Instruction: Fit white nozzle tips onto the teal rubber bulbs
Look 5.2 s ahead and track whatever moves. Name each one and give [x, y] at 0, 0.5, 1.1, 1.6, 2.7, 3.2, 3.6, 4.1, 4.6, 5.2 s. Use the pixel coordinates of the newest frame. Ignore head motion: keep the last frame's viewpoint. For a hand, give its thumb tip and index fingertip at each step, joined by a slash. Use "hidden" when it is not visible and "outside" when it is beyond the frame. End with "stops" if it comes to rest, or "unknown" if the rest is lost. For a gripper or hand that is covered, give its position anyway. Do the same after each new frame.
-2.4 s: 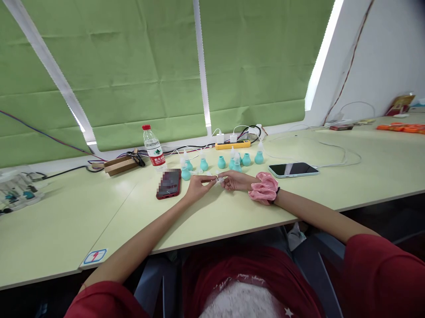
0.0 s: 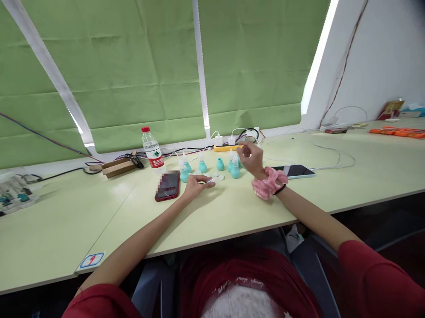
teal rubber bulb: [246, 156] [247, 151] [227, 175] [224, 180] [227, 171] [226, 175] [225, 177] [225, 177] [224, 179] [227, 183]
translucent white nozzle: [212, 180] [212, 181] [211, 178] [213, 182] [216, 172] [214, 175] [213, 176] [213, 176] [212, 179] [215, 179]
left hand: [215, 184]/[213, 180] [216, 186]/[213, 180] [211, 181]/[211, 178] [216, 186]/[215, 181] [208, 185]/[215, 177] [202, 182]/[205, 178] [205, 173]/[205, 173] [205, 174]/[205, 173] [209, 181]/[208, 177] [210, 181]/[209, 177]
right hand: [236, 154]/[236, 149] [244, 155]/[250, 154] [225, 180]/[223, 176] [224, 185]/[222, 182] [223, 175]/[223, 173] [222, 180]/[222, 178] [222, 182]/[222, 179] [220, 182]/[222, 180] [218, 188]/[224, 186] [220, 187]/[226, 185]

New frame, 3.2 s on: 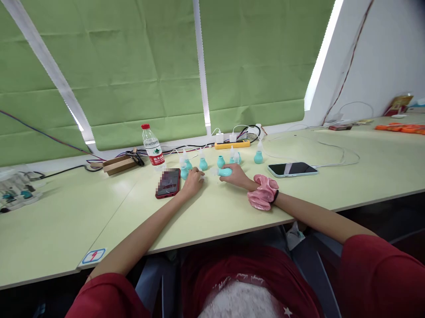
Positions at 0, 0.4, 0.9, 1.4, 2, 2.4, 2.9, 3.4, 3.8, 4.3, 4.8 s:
teal rubber bulb: [226, 172] [225, 174] [225, 174] [224, 176] [228, 180] [230, 174] [246, 156] [251, 159] [255, 162] [261, 166] [261, 166]
translucent white nozzle: [214, 172] [213, 173] [213, 173] [212, 176] [215, 177] [222, 163] [250, 140] hidden hidden hidden hidden
left hand: [202, 179]/[206, 176] [205, 171]/[205, 170] [205, 172]/[205, 171] [209, 179]/[208, 174] [210, 179]/[209, 175] [196, 163]/[196, 156] [204, 182]/[206, 173] [206, 182]/[206, 171] [206, 182]/[209, 174] stops
right hand: [222, 178]/[223, 176] [222, 179]/[222, 177] [221, 180]/[222, 178] [218, 185]/[224, 183] [220, 185]/[226, 183] [222, 166]/[224, 167] [246, 146]/[248, 149] [241, 157]/[244, 158] [245, 152]/[251, 143] [219, 183]/[216, 177] [217, 184]/[214, 181]

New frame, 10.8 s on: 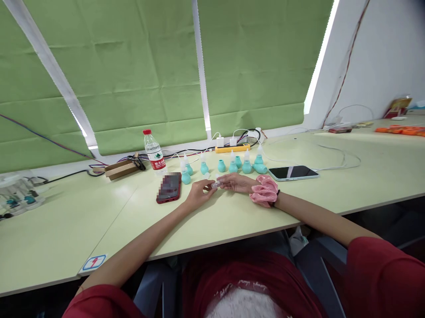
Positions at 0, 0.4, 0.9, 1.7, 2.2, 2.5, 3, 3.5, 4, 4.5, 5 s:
teal rubber bulb: [222, 167] [222, 167] [222, 167] [222, 167] [222, 167] [221, 168] [209, 188] [210, 189] [210, 191] [213, 188] [209, 186]
translucent white nozzle: [216, 185] [216, 185] [216, 185] [217, 185] [225, 165] [225, 163] [218, 176] [220, 181] [219, 185] [219, 185] [217, 180]
left hand: [216, 189]/[217, 183] [217, 189]/[217, 184] [216, 189]/[217, 185] [217, 189]/[218, 185] [220, 166]/[216, 161] [224, 166]/[221, 162] [213, 189]/[212, 186] [219, 191]/[216, 188] [216, 192]/[215, 188] [214, 189]/[211, 187] [216, 185]/[212, 177]
right hand: [221, 181]/[217, 180] [221, 182]/[218, 180] [220, 182]/[217, 180] [220, 182]/[219, 178] [223, 168]/[225, 164] [227, 165]/[227, 160] [221, 180]/[218, 175] [221, 186]/[219, 181] [222, 189]/[218, 184] [220, 187]/[216, 183] [220, 178]/[216, 172]

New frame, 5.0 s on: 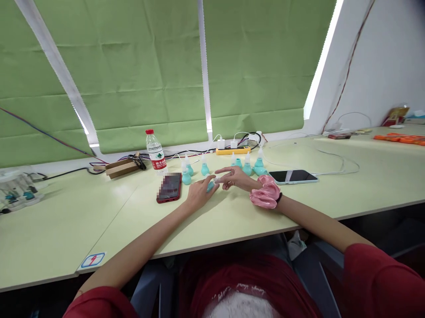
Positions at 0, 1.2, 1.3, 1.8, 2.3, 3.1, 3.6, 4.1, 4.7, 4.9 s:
teal rubber bulb: [211, 186] [207, 187] [207, 188] [207, 188] [210, 189] [208, 185] [218, 164] [217, 170] stops
translucent white nozzle: [218, 181] [216, 181] [216, 182] [216, 181] [218, 181] [216, 178] [218, 154] [216, 159] stops
translucent white nozzle: [228, 183] [228, 183] [228, 183] [228, 183] [228, 183] [228, 183] [228, 183] [228, 183] [217, 187] [217, 189]
left hand: [217, 186]/[214, 178] [217, 187]/[214, 180] [218, 188]/[214, 181] [217, 188]/[213, 181] [216, 188]/[214, 180] [216, 184]/[210, 172] [210, 183]/[212, 175] [213, 185]/[216, 180] [212, 190]/[213, 181] [207, 189]/[210, 185]
right hand: [221, 179]/[217, 174] [223, 179]/[221, 177] [222, 180]/[222, 178] [223, 179]/[226, 179] [222, 180]/[223, 181] [220, 175]/[224, 175] [217, 149]/[218, 151] [219, 159]/[216, 158] [220, 190]/[216, 188] [222, 190]/[216, 188]

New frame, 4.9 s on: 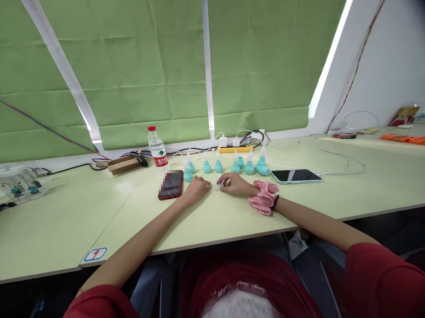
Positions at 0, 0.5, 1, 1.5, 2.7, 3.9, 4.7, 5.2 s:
left hand: [208, 187]/[211, 183] [207, 188]/[211, 185] [211, 187]/[211, 187] [216, 187]/[218, 186] [213, 188]/[213, 189] [207, 186]/[216, 186] [219, 192]/[219, 189] [217, 186]/[216, 193]

